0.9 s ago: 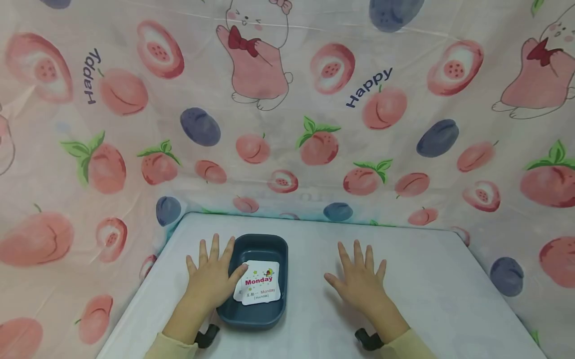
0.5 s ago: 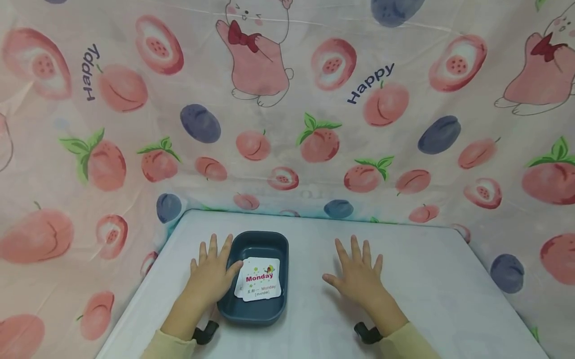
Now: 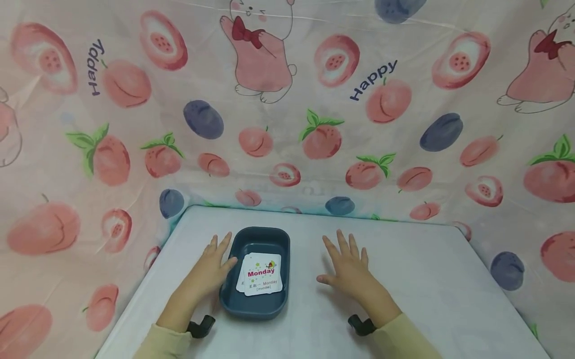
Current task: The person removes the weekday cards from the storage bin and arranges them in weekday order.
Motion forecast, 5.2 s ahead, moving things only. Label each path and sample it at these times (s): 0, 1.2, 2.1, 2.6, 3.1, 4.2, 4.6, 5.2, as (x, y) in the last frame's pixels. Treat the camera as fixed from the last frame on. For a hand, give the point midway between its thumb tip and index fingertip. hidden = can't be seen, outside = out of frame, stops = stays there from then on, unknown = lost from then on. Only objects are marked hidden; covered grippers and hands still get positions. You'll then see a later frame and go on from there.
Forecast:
white Monday card: (262, 273) (262, 273) (262, 273) (259, 273) (259, 273) (258, 264) (257, 261) (256, 257)
left hand: (235, 246) (232, 254) stops
right hand: (323, 257) (273, 252) (249, 255) (250, 262) (252, 266) (251, 254) (251, 247) (255, 244)

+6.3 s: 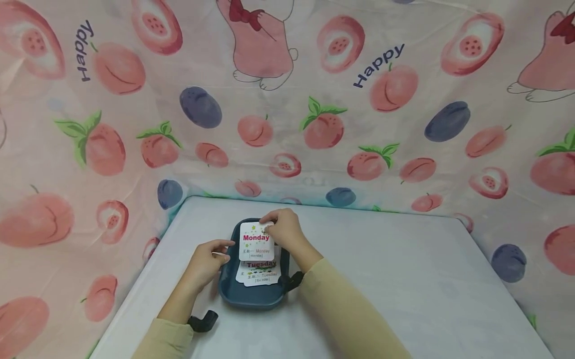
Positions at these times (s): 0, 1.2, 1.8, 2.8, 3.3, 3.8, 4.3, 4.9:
white Monday card: (257, 241) (303, 230) (312, 239) (309, 245) stops
right hand: (265, 225) (312, 215) (321, 224) (318, 233) (318, 231) (324, 226) (326, 215) (307, 217)

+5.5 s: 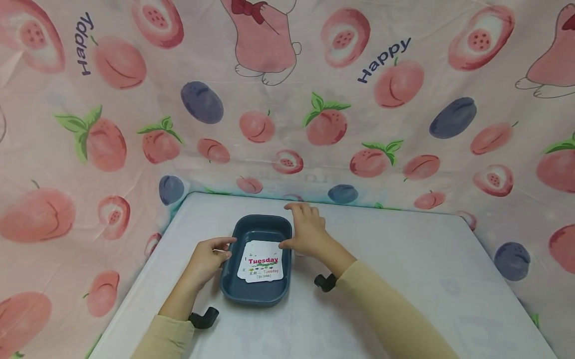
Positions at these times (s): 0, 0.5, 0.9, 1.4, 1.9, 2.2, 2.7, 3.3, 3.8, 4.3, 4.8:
right hand: (283, 225) (263, 246) (257, 255) (256, 260) (257, 261) (257, 260) (259, 259) (258, 258) (259, 253) (259, 246) (265, 249)

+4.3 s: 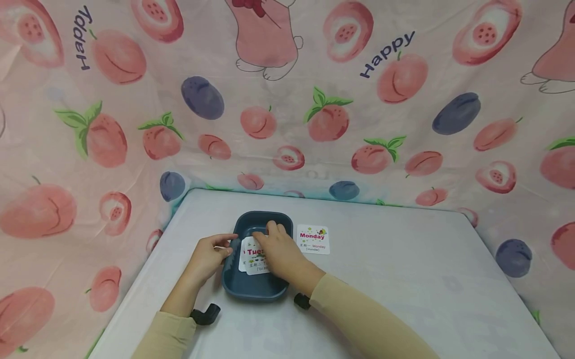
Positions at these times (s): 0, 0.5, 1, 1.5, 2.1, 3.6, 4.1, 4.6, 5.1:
white Tuesday card: (263, 254) (262, 256) (263, 259) (266, 255) (281, 243) (348, 241) stops
right hand: (261, 243) (266, 246) (267, 243) (271, 238) (289, 226) (354, 226) stops

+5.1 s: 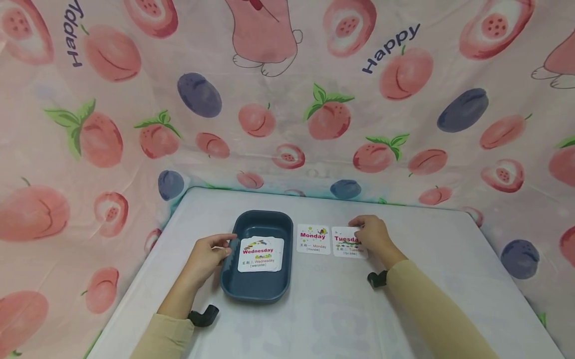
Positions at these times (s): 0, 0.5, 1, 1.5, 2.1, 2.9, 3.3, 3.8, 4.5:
right hand: (354, 229) (354, 227) (348, 221) (332, 226) (313, 224) (277, 221) (264, 222) (252, 229) (245, 242)

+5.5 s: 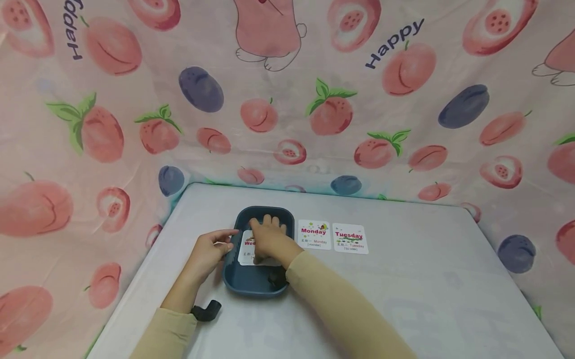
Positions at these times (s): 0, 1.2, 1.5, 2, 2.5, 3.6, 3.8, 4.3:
white Wednesday card: (261, 247) (260, 242) (260, 242) (260, 241) (259, 239) (263, 230) (270, 227) (288, 226)
right hand: (253, 243) (254, 233) (256, 231) (257, 228) (258, 225) (271, 211) (277, 210) (296, 207)

